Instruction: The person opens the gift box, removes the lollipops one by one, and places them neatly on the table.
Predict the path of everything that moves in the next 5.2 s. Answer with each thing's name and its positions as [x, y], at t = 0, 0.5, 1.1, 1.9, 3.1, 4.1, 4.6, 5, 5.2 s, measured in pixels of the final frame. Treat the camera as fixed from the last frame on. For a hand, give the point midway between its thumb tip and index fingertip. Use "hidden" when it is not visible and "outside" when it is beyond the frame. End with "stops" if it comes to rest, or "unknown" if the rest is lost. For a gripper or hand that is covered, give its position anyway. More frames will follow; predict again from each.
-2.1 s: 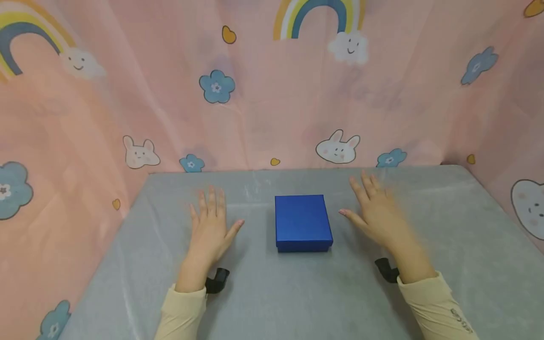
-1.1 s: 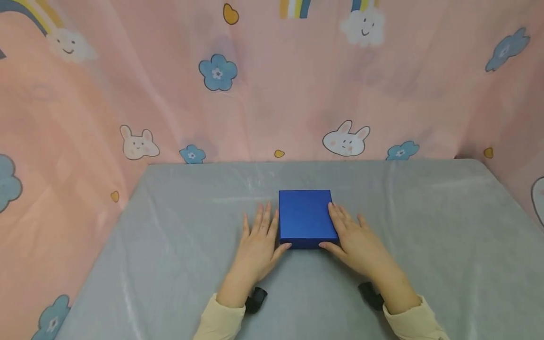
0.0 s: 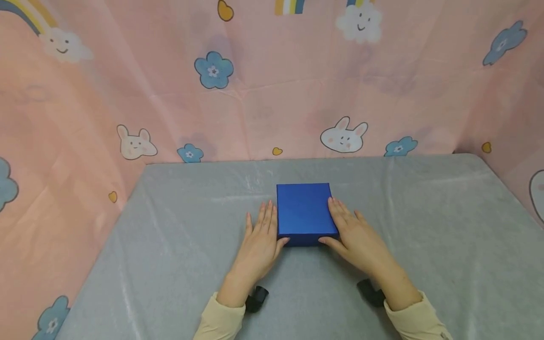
blue gift box lid: [306, 211] [308, 205] [308, 202] [309, 216] [301, 216] [294, 224] stops

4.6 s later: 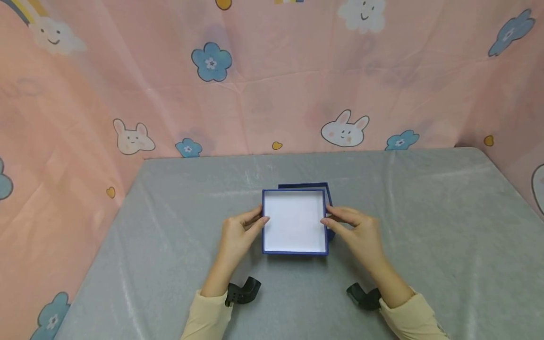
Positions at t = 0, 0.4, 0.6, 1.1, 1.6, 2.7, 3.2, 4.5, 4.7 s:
blue gift box lid: [294, 222] [294, 221] [292, 221] [274, 217] [233, 215] [230, 222] stops
left hand: [273, 212] [273, 211] [272, 212] [253, 211] [215, 209] [215, 220] [218, 220] [214, 211] [247, 202]
right hand: [331, 214] [331, 215] [330, 215] [311, 214] [271, 218] [260, 228] [262, 229] [300, 210] [322, 199]

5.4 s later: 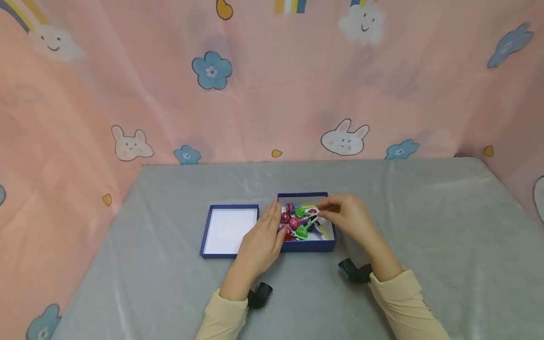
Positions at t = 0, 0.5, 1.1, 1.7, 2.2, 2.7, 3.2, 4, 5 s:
green lollipop with white stick: [303, 212] [303, 212] [301, 212] [301, 206] [323, 196] [332, 195] [329, 200] [341, 193] [348, 201]
right hand: [326, 210] [318, 216] [319, 219] [322, 212] [344, 203] [352, 204] [344, 215] [351, 210] [359, 216]

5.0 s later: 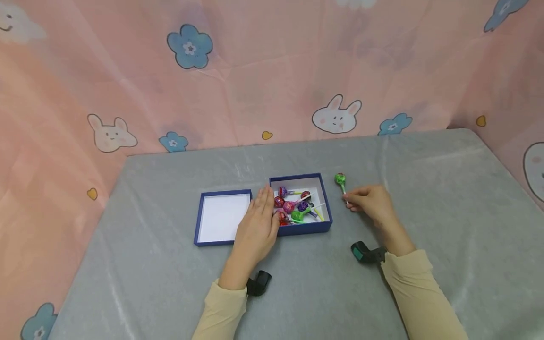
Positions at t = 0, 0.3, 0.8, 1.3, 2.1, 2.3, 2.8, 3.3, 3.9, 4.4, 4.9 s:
red lollipop with green stick: [282, 216] [282, 216] [282, 216] [282, 216] [282, 216] [282, 216] [282, 216] [282, 216] [282, 215] [282, 212] [287, 202]
right hand: [352, 196] [352, 198] [351, 199] [350, 200] [352, 193] [346, 191] [309, 200] [291, 211] [286, 216] [289, 210] [295, 201]

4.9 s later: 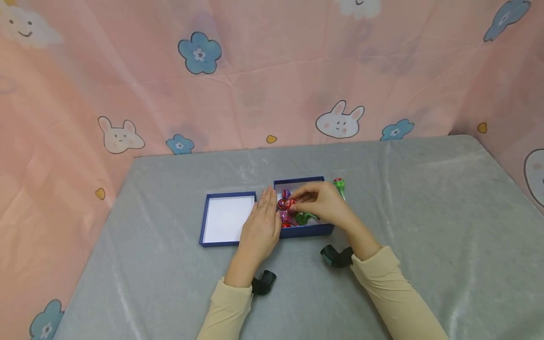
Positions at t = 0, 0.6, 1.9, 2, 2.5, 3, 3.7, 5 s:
red lollipop with green stick: [292, 204] [306, 195] [349, 178] [353, 179] [357, 183] [357, 185] [356, 186] [355, 189]
right hand: [299, 203] [313, 192] [358, 174] [362, 174] [365, 177] [365, 178] [363, 181] [364, 196]

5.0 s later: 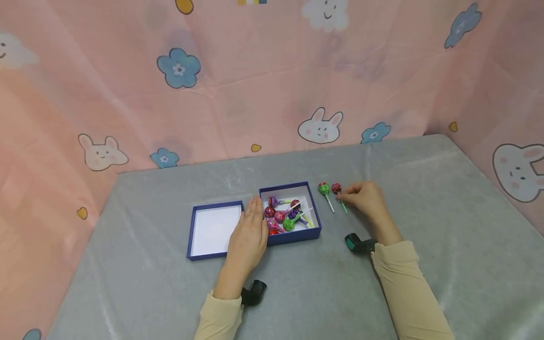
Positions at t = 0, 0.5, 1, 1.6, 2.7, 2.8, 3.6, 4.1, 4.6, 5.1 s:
right hand: [348, 197] [347, 196] [348, 194] [348, 192] [319, 195] [315, 196] [284, 208] [284, 209] stops

